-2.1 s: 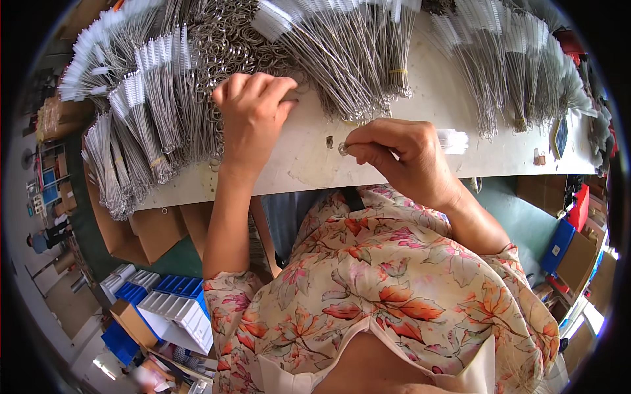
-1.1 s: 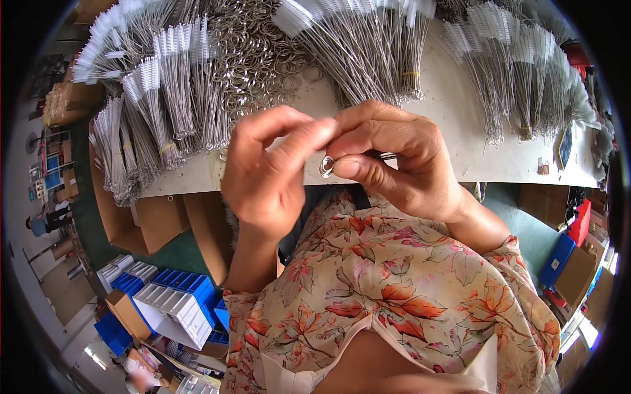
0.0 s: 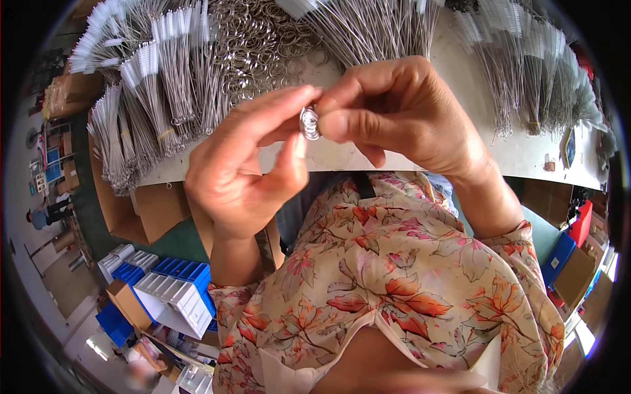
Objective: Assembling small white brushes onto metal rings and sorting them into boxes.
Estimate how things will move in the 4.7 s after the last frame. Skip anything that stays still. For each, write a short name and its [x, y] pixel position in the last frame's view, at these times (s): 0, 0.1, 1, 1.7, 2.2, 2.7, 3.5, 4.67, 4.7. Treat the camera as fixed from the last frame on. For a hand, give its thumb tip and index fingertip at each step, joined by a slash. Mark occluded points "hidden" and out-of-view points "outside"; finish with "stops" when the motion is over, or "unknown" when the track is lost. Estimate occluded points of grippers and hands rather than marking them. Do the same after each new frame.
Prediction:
metal ring: [308, 121] [308, 121] [330, 141] [330, 144] [330, 144] [330, 144] [330, 144] hidden hidden
bunch of white wire brushes: [315, 125] [315, 131] [413, 120] [393, 126] stops
bunch of white wire brushes: hidden hidden hidden hidden [476, 16] [502, 12] hidden hidden hidden
left hand: [301, 129]/[297, 93] [296, 126]/[296, 88] [140, 117]/[139, 125] [184, 41]/[182, 43] [165, 45]/[167, 46] [145, 78]/[157, 65] [257, 69]/[272, 51] [353, 186]/[347, 111] [355, 181]/[351, 131]
right hand: [328, 115]/[323, 124] [329, 129]/[326, 129] [362, 143]/[347, 134] [328, 2]/outside [486, 32]/[486, 35] unknown

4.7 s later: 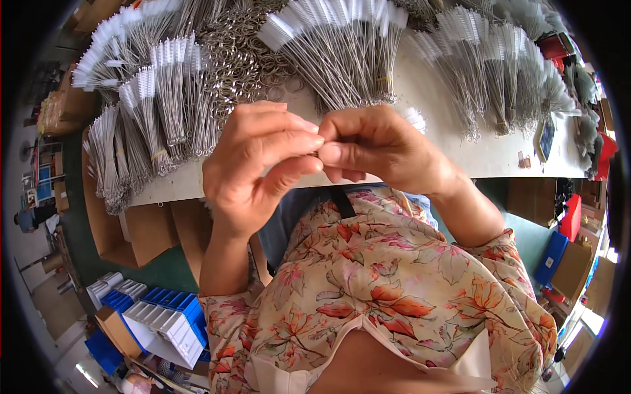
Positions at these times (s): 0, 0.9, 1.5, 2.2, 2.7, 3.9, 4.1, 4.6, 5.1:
metal ring: hidden [292, 152] [298, 151] [273, 124] [234, 135] hidden hidden hidden hidden
bunch of white wire brushes: [408, 121] [390, 133] [340, 175] [306, 147] [283, 166] [197, 211] [224, 201] hidden hidden
bunch of white wire brushes: hidden [407, 140] [333, 147] [292, 118] [269, 140] [199, 210] [226, 200] hidden hidden
left hand: [323, 177]/[316, 133] [287, 145]/[287, 142] [294, 159]/[286, 117] [273, 119]/[269, 99] [218, 121]/[240, 100] [229, 188]/[228, 184] [242, 198]/[238, 191] [80, 118]/[84, 110] [147, 34]/[141, 39]
right hand: [324, 150]/[322, 162] [319, 166]/[317, 160] [338, 152]/[326, 157] [305, 124]/[294, 112] [285, 142]/[273, 130] [300, 168]/[296, 165] [301, 164]/[298, 162] [299, 158]/[293, 156] outside

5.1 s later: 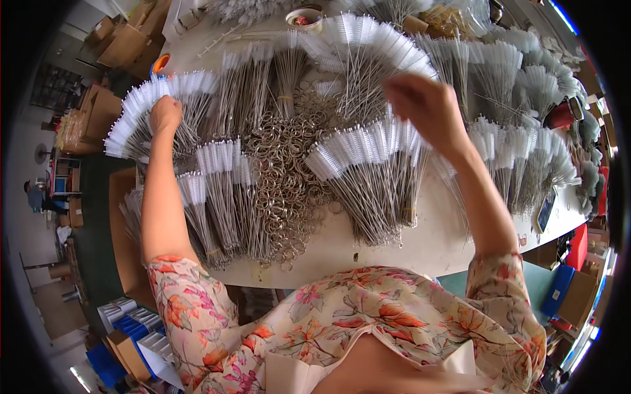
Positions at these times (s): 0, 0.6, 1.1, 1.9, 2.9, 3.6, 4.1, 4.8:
bunch of white wire brushes: hidden [355, 27] [429, 24] [442, 39] [462, 30] [506, 60] [316, 244] [479, 228]
left hand: [181, 102]/[174, 105] [257, 78]/[246, 83] [240, 89]/[242, 94] [238, 81]/[233, 88] [200, 158]/[212, 144] [224, 216]/[239, 210] [351, 196]/[351, 193] [373, 259]/[375, 246]
right hand: [392, 97]/[387, 88] [352, 43]/[361, 45] [436, 39]/[436, 42] [444, 50]/[451, 54] [458, 44]/[457, 46] [517, 37]/[509, 34] [411, 180]/[390, 166] [433, 237]/[431, 235]

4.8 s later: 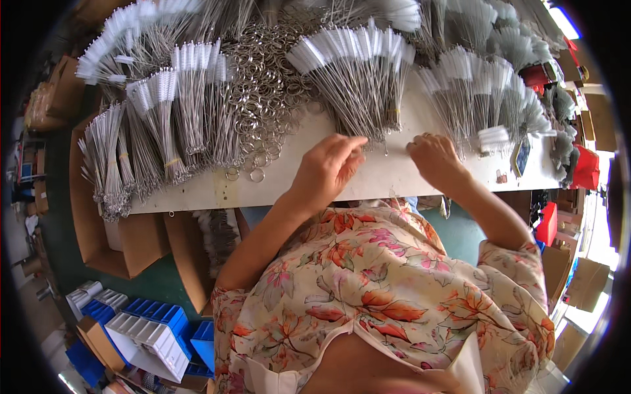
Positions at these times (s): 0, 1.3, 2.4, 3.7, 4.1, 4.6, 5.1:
bunch of white wire brushes: [465, 144] [343, 100] [324, 84] [379, 152] [358, 160] stops
metal ring: hidden [267, 75] [303, 107] [315, 177] [310, 173] stops
bunch of white wire brushes: hidden hidden hidden hidden hidden [347, 29] [467, 72]
left hand: [362, 159]/[365, 140] [269, 69]/[261, 77] [298, 117]/[298, 77] [128, 144]/[127, 147] [130, 141]/[131, 146] [120, 146]/[121, 149] [192, 98]/[190, 98]
right hand: [419, 153]/[416, 153] [355, 102]/[349, 99] [348, 80]/[330, 90] [338, 174]/[327, 170] [347, 99]/[344, 92] [350, 46]/[349, 48] [469, 82]/[468, 82]

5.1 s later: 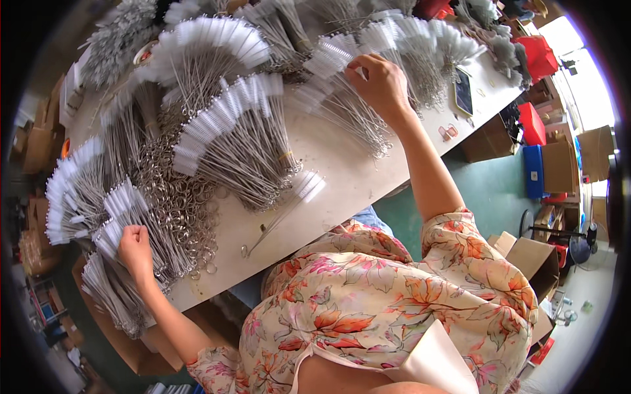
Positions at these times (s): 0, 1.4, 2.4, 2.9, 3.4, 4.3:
bunch of white wire brushes: [286, 212] [286, 212] [286, 212] [286, 212] [281, 213] [269, 263]
metal ring: [245, 251] [245, 251] [245, 251] [245, 251] [241, 257] [232, 272]
bunch of white wire brushes: [343, 60] outside [449, 140] [299, 253] [379, 183] [252, 259]
left hand: [140, 227]/[139, 226] [137, 193]/[147, 176] [307, 218]/[305, 206] [303, 257]/[290, 251] [249, 245]/[240, 244] [236, 271]/[219, 254]
right hand: [350, 70]/[352, 69] [406, 4]/[388, 3] [360, 168]/[365, 168] [301, 252]/[310, 258] [324, 206]/[321, 203] [253, 262]/[256, 264]

